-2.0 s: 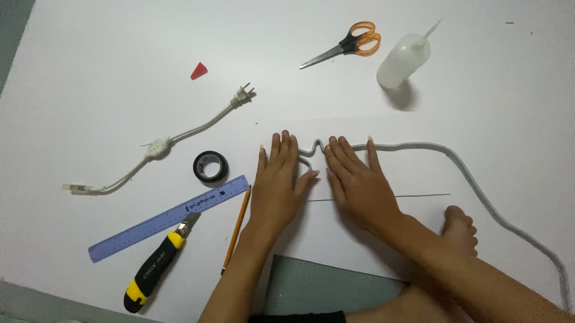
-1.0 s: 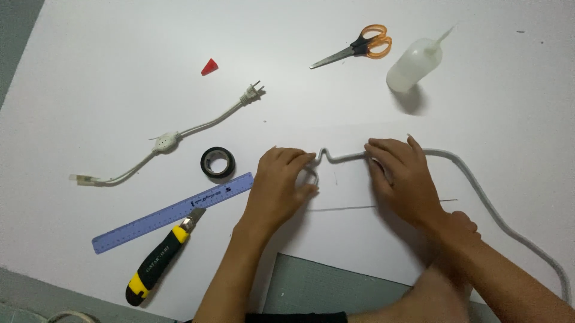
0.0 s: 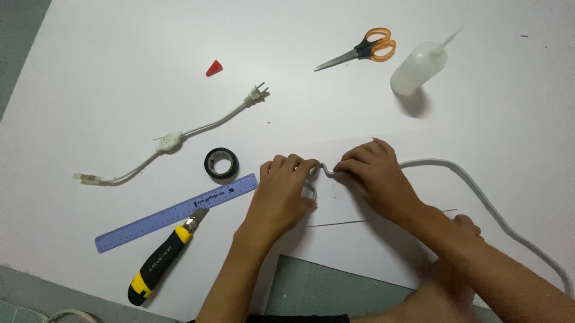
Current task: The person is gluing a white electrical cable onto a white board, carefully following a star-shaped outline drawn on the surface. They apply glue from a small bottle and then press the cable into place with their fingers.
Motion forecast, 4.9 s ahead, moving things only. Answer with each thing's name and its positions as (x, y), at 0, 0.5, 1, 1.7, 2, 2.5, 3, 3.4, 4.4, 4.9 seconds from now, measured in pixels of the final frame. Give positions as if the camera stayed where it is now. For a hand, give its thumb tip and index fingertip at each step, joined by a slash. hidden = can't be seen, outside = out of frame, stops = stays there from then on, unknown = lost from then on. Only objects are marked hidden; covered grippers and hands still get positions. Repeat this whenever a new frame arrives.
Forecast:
long white cable: (429, 161) (430, 162) (431, 164) (427, 165) (421, 165) (426, 165) (428, 160) (424, 161) (421, 162) (416, 163)
left hand: (307, 205)/(316, 167) (309, 201)/(315, 167) (302, 177)/(302, 167) (332, 164)/(318, 132) (342, 142)/(314, 110) (331, 124)/(311, 90) (344, 125)/(330, 90) (347, 135)/(324, 100) (307, 206)/(301, 190) (298, 189)/(296, 184)
right hand: (344, 177)/(335, 170) (357, 186)/(342, 173) (330, 194)/(316, 163) (339, 195)/(327, 160) (362, 191)/(352, 159) (375, 198)/(366, 165) (372, 188)/(363, 160) (368, 190)/(358, 161) (350, 199)/(340, 171) (330, 197)/(320, 173)

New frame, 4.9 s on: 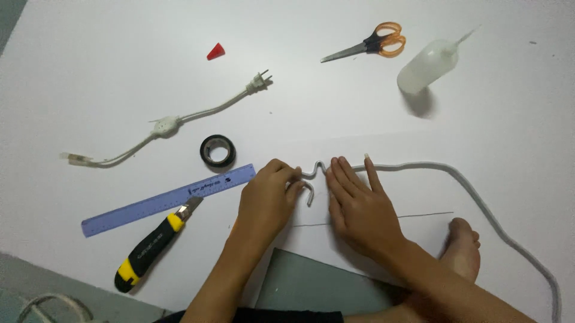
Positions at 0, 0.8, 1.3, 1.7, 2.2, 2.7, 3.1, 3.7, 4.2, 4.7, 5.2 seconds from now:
long white cable: (426, 165) (428, 169) (430, 169) (431, 167) (437, 165) (440, 162) (436, 159) (436, 166) (436, 168) (432, 165) (435, 173)
left hand: (300, 186)/(298, 180) (300, 171)/(300, 163) (302, 179)/(304, 171) (303, 184)/(306, 175) (305, 186)/(307, 174) (317, 201)/(311, 173) (318, 197)/(311, 165) (312, 184)/(309, 163) (307, 171)/(306, 156) (298, 165)/(302, 154) (303, 166)/(301, 162)
right hand: (332, 195)/(324, 169) (316, 204)/(311, 172) (309, 205)/(306, 174) (314, 222)/(309, 192) (323, 228)/(315, 193) (358, 199)/(353, 167) (353, 197)/(346, 166) (322, 201)/(315, 170) (322, 200)/(315, 171) (316, 203)/(314, 168) (305, 216)/(302, 181)

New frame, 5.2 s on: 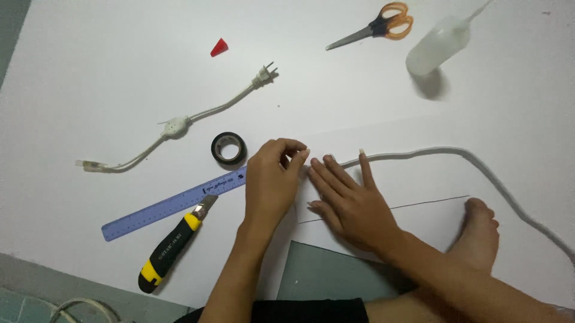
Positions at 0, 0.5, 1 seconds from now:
long white cable: (440, 150) (444, 138) (442, 142)
left hand: (305, 154)/(303, 150) (326, 183)/(324, 149) (370, 196)/(348, 149)
right hand: (311, 205)/(305, 170) (365, 178)/(357, 148) (361, 182)/(351, 153)

